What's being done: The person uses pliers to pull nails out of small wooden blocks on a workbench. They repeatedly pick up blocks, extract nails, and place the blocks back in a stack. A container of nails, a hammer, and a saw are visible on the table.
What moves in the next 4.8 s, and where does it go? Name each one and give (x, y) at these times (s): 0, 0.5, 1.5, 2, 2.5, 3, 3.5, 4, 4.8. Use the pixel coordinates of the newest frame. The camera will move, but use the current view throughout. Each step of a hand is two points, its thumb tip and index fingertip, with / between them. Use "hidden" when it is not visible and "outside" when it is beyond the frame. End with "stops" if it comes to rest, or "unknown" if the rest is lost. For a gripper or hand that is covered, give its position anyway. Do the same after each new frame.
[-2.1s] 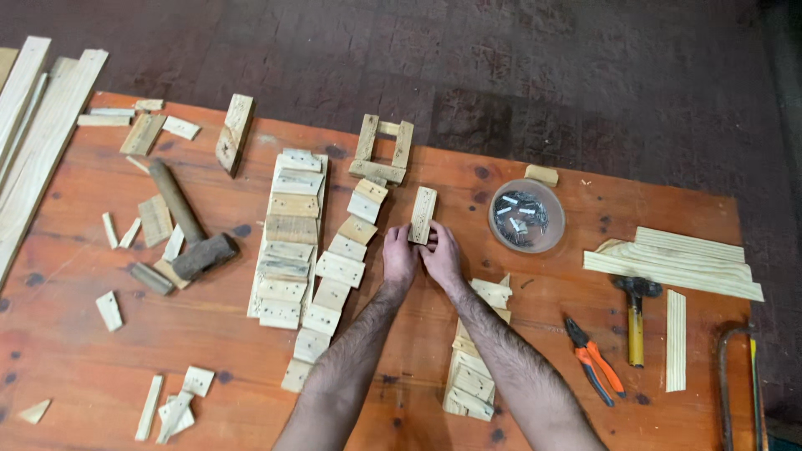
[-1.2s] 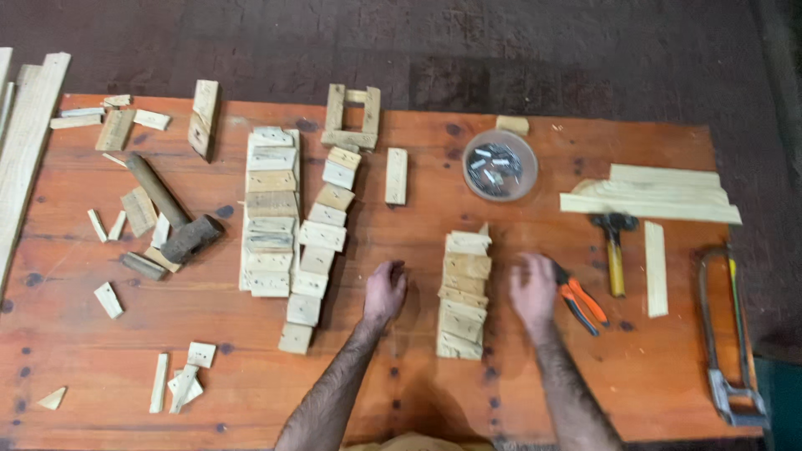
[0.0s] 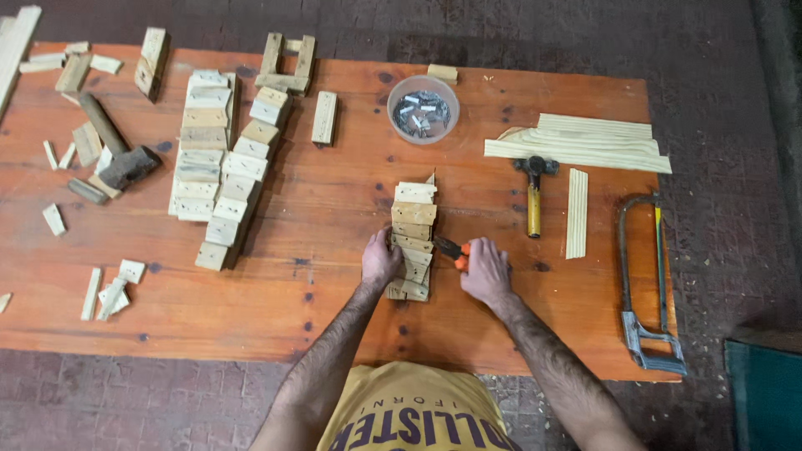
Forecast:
orange-handled pliers: (461, 256) (447, 254) (455, 248) (453, 249) (459, 285) (440, 273) (439, 271) (440, 274) (447, 267)
short wooden block with nailed slats: (412, 241) (416, 240) (415, 238) (415, 238) (414, 236) (411, 217) stops
left hand: (396, 248)/(391, 227) (413, 255)/(409, 234) (426, 269)/(408, 226) (426, 270)/(409, 227) (421, 302)/(420, 246) (419, 283)/(417, 229) (420, 278)/(421, 233) (407, 264)/(420, 234) (407, 272)/(423, 235)
right hand: (467, 274)/(470, 249) (457, 272)/(455, 243) (466, 267)/(461, 240) (462, 268)/(456, 239) (466, 304)/(460, 273) (446, 293)/(445, 262) (448, 290)/(449, 266) (447, 293)/(448, 260) (455, 285)/(453, 261)

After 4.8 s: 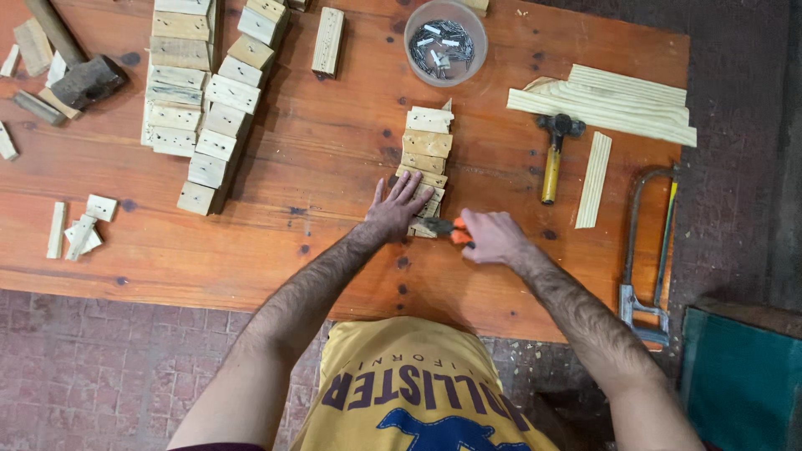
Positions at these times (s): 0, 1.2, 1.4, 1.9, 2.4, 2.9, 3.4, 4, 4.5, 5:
orange-handled pliers: (459, 231) (475, 228) (474, 227) (477, 206) (479, 118) (480, 103) (464, 199) (429, 225) (423, 223) (418, 223)
left hand: (413, 230)/(433, 192) (418, 218)/(420, 218) (415, 217)/(419, 211) (435, 149)/(438, 139) (442, 87)/(441, 80) (431, 85)/(431, 77) (403, 205)/(408, 192) (404, 229)/(404, 203) stops
right hand: (467, 251)/(465, 224) (471, 244)/(482, 227) (471, 244)/(482, 227) (471, 223)/(485, 210) (468, 128)/(479, 120) (467, 117)/(475, 110) (457, 213)/(465, 205) (442, 248)/(440, 219) (437, 243)/(434, 214) (432, 244)/(432, 213)

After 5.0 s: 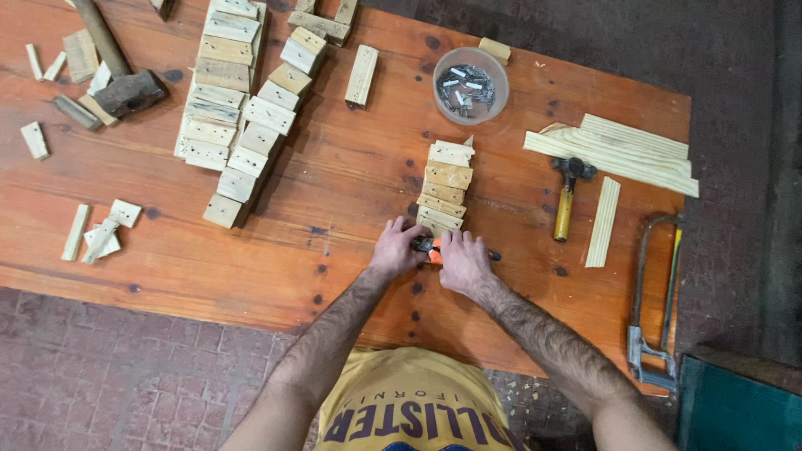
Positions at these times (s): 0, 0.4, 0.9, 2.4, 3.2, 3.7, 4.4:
orange-handled pliers: (436, 252) (434, 251) (432, 251) (470, 229) (475, 235) (497, 233) (506, 239)
small narrow wooden slat: hidden hidden hidden (424, 232) (434, 232) (435, 222) (413, 209)
left hand: (427, 259)/(429, 233) (420, 261)/(426, 233) (419, 259)/(426, 236) (436, 239)/(436, 240) (438, 240)/(431, 241) (434, 230)/(421, 219) (411, 214)/(407, 215)
right hand: (448, 273)/(450, 243) (444, 273)/(446, 243) (443, 267)/(443, 238) (475, 244)/(474, 210) (480, 251)/(485, 226) (501, 244)/(507, 218) (503, 255)/(515, 237)

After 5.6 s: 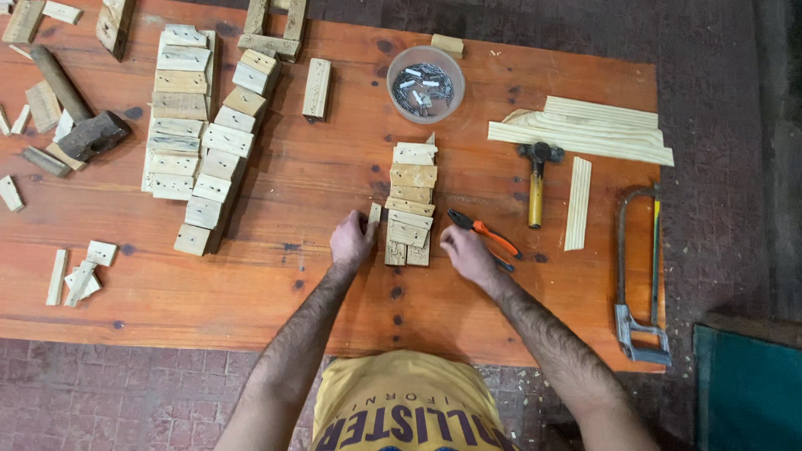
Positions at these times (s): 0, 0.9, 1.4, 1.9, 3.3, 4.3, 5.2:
orange-handled pliers: (481, 234) (481, 234) (471, 227) (476, 235) (431, 242) (435, 236) (437, 244)
small narrow wooden slat: (373, 218) (372, 215) (373, 219) (335, 214) stops
left hand: (376, 224)/(365, 222) (371, 220)/(364, 219) (371, 221)/(365, 220) (334, 214)/(327, 212) (408, 243)/(383, 232) (413, 240)/(380, 214) (378, 227)/(374, 229)
right hand: (442, 246)/(442, 240) (458, 137)/(466, 130) (462, 228)/(466, 215) (477, 253)/(491, 230) (442, 266)/(444, 236) (444, 263)/(447, 232) (445, 271)/(445, 231)

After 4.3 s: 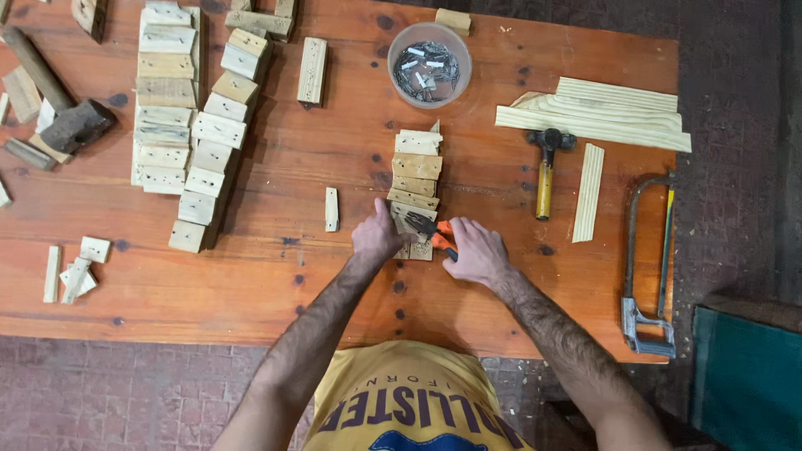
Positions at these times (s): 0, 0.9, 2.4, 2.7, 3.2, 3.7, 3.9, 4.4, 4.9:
orange-handled pliers: (440, 234) (441, 241) (428, 233) (430, 237) (430, 242) (460, 219) stops
left hand: (417, 238)/(382, 210) (380, 221)/(375, 223) (408, 237)/(383, 218) (406, 235)/(392, 220) (398, 225)/(396, 222) (370, 222)/(367, 218) (370, 221)/(366, 220) (380, 212)/(376, 212) (338, 231)/(339, 226)
right hand: (449, 263)/(452, 230) (450, 270)/(450, 228) (434, 260)/(442, 225) (431, 263)/(440, 233) (432, 267)/(432, 240) (453, 241)/(472, 214) (451, 242)/(471, 213) (454, 237)/(474, 211) (454, 244)/(472, 211)

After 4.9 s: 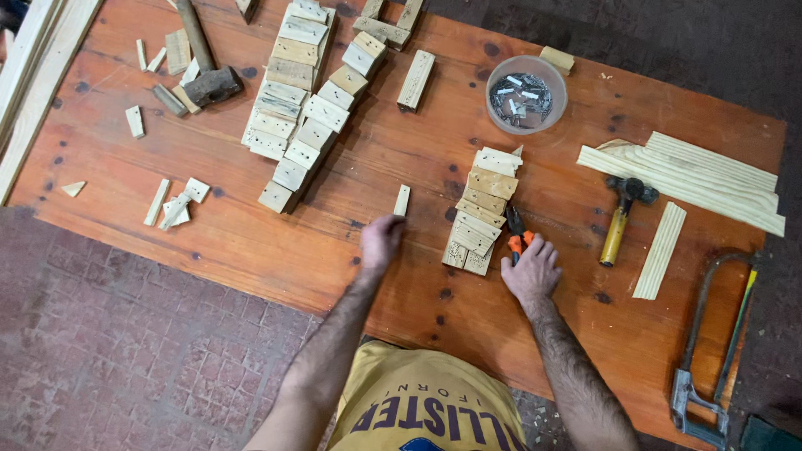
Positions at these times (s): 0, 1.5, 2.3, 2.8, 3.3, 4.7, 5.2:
orange-handled pliers: (520, 239) (524, 237) (524, 235) (523, 236) (535, 209) (537, 208) (518, 259)
left hand: (403, 225)/(406, 221) (486, 142)/(489, 139) (469, 141)/(470, 137) (484, 137)/(479, 131) (474, 141)/(469, 137) (441, 233)/(442, 221) (469, 264)/(482, 241)
right hand: (510, 265)/(536, 237) (508, 256)/(539, 239) (513, 256)/(541, 235) (512, 256)/(539, 235) (522, 229)/(547, 214) (521, 229)/(550, 214) (497, 265)/(530, 263)

